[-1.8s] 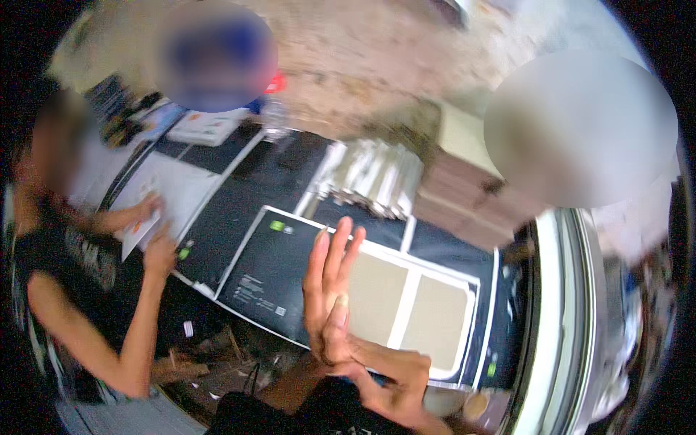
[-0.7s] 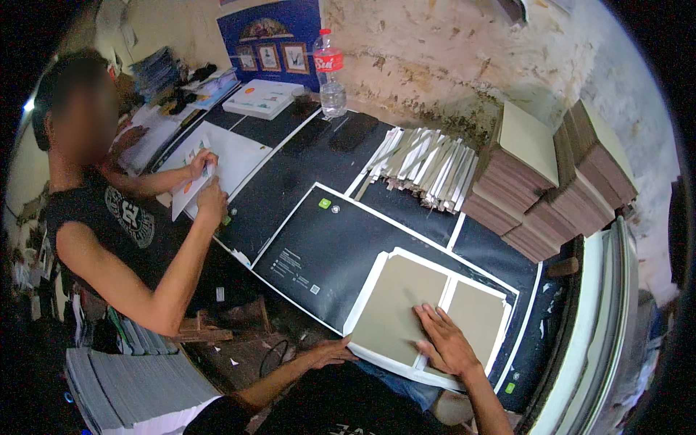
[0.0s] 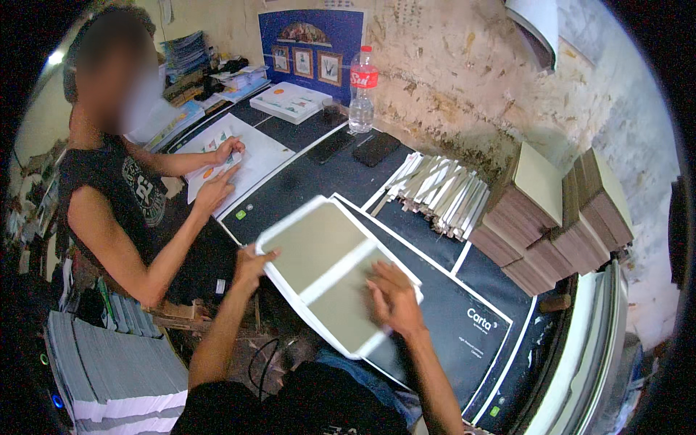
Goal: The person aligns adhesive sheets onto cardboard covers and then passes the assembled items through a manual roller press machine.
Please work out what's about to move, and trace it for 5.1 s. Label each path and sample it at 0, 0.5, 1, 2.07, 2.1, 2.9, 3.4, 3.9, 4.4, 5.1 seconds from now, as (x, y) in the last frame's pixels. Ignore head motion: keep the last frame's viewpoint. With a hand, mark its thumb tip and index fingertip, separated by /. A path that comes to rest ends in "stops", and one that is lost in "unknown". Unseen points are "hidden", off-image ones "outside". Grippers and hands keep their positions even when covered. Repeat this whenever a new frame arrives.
white-edged cardboard book cover: (338, 274) (304, 248) (322, 240) stops
left hand: (274, 253)/(268, 246) (262, 263)/(241, 244) (506, 290)/(507, 280) (478, 264)/(490, 271) (477, 264)/(489, 271) (455, 238)/(471, 250) (459, 275)/(464, 260) (452, 303)/(471, 285) (446, 316)/(466, 292) (457, 321)/(460, 317)
right hand: (372, 289)/(370, 275) (476, 305)/(479, 301) (517, 289)/(513, 282) (453, 282)/(465, 272) (455, 282)/(464, 273) (465, 276)/(468, 274) (459, 272)/(473, 263) (467, 336)/(499, 323) (465, 337)/(494, 324) (467, 338)/(491, 326)

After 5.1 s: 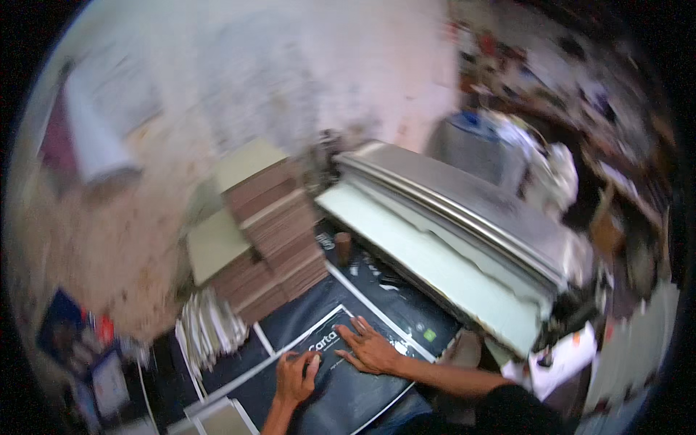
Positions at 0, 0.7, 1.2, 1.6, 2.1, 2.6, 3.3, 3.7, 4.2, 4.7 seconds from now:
white printed cover sheet: (557, 363) (557, 363) (557, 363) (557, 363) (557, 363) (550, 369) (548, 369) (547, 371) (627, 257) (496, 215)
left hand: (317, 362)/(318, 356) (327, 355)/(310, 334) (319, 350)/(305, 336) (322, 348)/(312, 335) (309, 351)/(305, 339) (306, 351)/(303, 339) (312, 348)/(310, 337) (311, 349)/(308, 338) (329, 341)/(322, 337) (454, 213)/(469, 245)
right hand: (341, 353)/(340, 325) (344, 351)/(347, 315) (346, 348)/(347, 323) (356, 364)/(357, 334) (494, 390)/(511, 369) (530, 368)/(540, 357) (533, 365)/(540, 356) (544, 361)/(548, 347) (646, 248)/(645, 228) (471, 243)/(470, 221)

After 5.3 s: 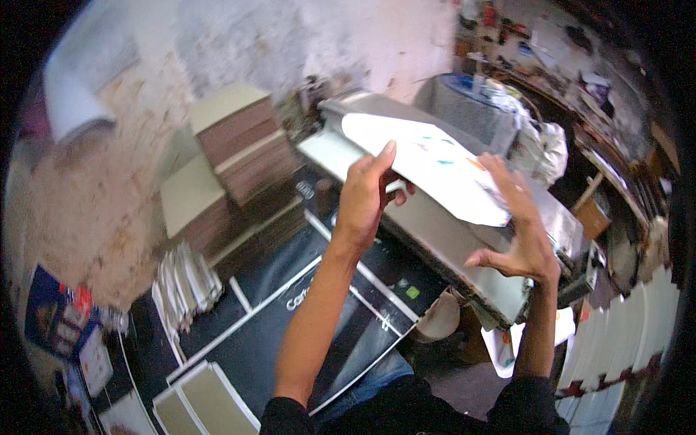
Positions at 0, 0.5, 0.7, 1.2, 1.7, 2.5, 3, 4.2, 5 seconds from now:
white printed cover sheet: (430, 165) (402, 177) (327, 307) (350, 314) (350, 326) (337, 309) stops
left hand: (397, 142)/(414, 155) (206, 227)/(239, 213) (237, 259)/(280, 244) (300, 268)/(291, 269) (338, 269)/(329, 268) (337, 268)/(323, 257) (324, 275)/(318, 278) (289, 338)/(287, 319) (295, 337)/(292, 322)
right hand: (468, 244)/(488, 159) (476, 172)/(480, 157) (385, 248)/(390, 232) (381, 260)/(379, 232) (303, 294)/(314, 289) (291, 326)/(294, 323) (286, 345)/(275, 328) (324, 417)/(303, 391) (328, 422)/(301, 399)

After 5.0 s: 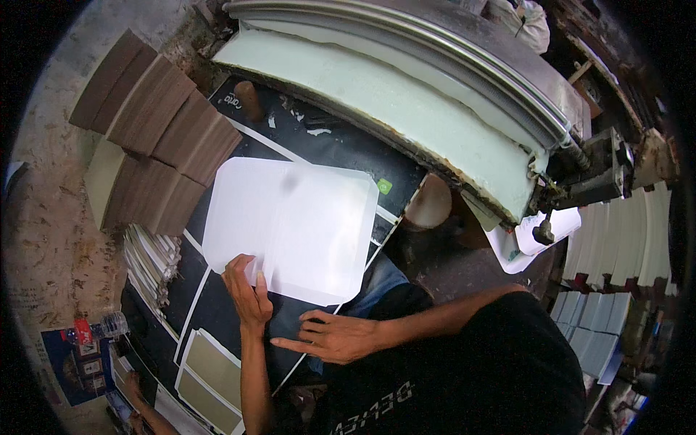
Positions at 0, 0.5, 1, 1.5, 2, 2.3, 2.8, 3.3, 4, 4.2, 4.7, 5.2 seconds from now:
white printed cover sheet: (291, 228) (291, 228) (291, 228) (291, 228) (291, 228) (291, 228) (279, 226) (297, 260) (376, 24) (390, 11) (441, 12) (434, 18)
left hand: (261, 275)/(253, 259) (271, 288)/(264, 266) (261, 281)/(255, 261) (279, 261)/(272, 251) (274, 272)/(266, 258) (267, 265)/(253, 250) (270, 254)/(249, 232) (297, 339)/(264, 297) (316, 72)/(322, 77) (345, 20)/(353, 30) (355, 75)/(339, 66) (392, 77)/(378, 44)
right hand: (327, 358)/(292, 340) (326, 356)/(291, 344) (336, 354)/(310, 346) (336, 346)/(302, 327) (333, 351)/(306, 332) (328, 350)/(300, 331) (369, 302)/(319, 251) (396, 256)/(361, 253) outside (386, 0)/outside (428, 14)/outside (419, 26)/(425, 4)

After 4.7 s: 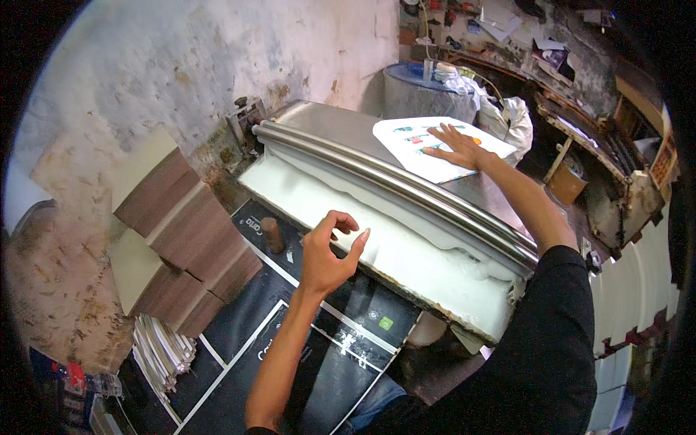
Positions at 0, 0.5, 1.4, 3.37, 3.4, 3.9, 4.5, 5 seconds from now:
white printed cover sheet: (437, 147) (432, 156) (415, 193) (287, 383) stops
left hand: (366, 232)/(354, 223) (395, 230)/(386, 205) (375, 250)/(375, 246) (298, 415)/(276, 382) (298, 414)/(276, 383) (331, 393)/(321, 364) stops
right hand: (426, 154)/(429, 130) (419, 171)/(424, 141) (434, 159)/(422, 154) (420, 290)/(421, 259) (420, 289)/(420, 257) (388, 381)/(364, 358) (374, 383)/(357, 360) (378, 400)/(364, 372)

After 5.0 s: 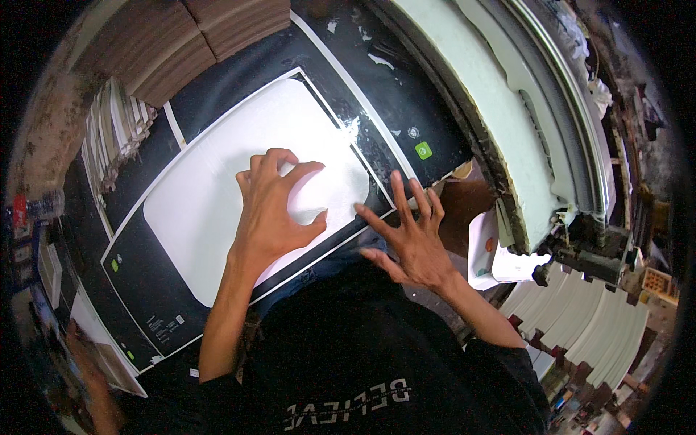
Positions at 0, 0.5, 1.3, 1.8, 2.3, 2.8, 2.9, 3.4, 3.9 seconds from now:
white printed cover sheet: (256, 190) (240, 206) (228, 212) (228, 213) (231, 207) (252, 203) stops
left hand: (316, 214)/(316, 171) (198, 278)/(187, 236) (215, 289)/(198, 245) (221, 297)/(203, 252) (224, 231)/(211, 178) (257, 196)/(254, 126) (257, 196)/(254, 126) (258, 189)/(260, 124) (246, 265)/(223, 211)
right hand: (365, 251)/(364, 204) (283, 318)/(256, 281) (213, 247)/(182, 224) (181, 231)/(161, 217) (255, 152)/(224, 115) (308, 124)/(300, 96) (302, 121)/(294, 90) (302, 88)/(300, 38) (156, 3)/outside

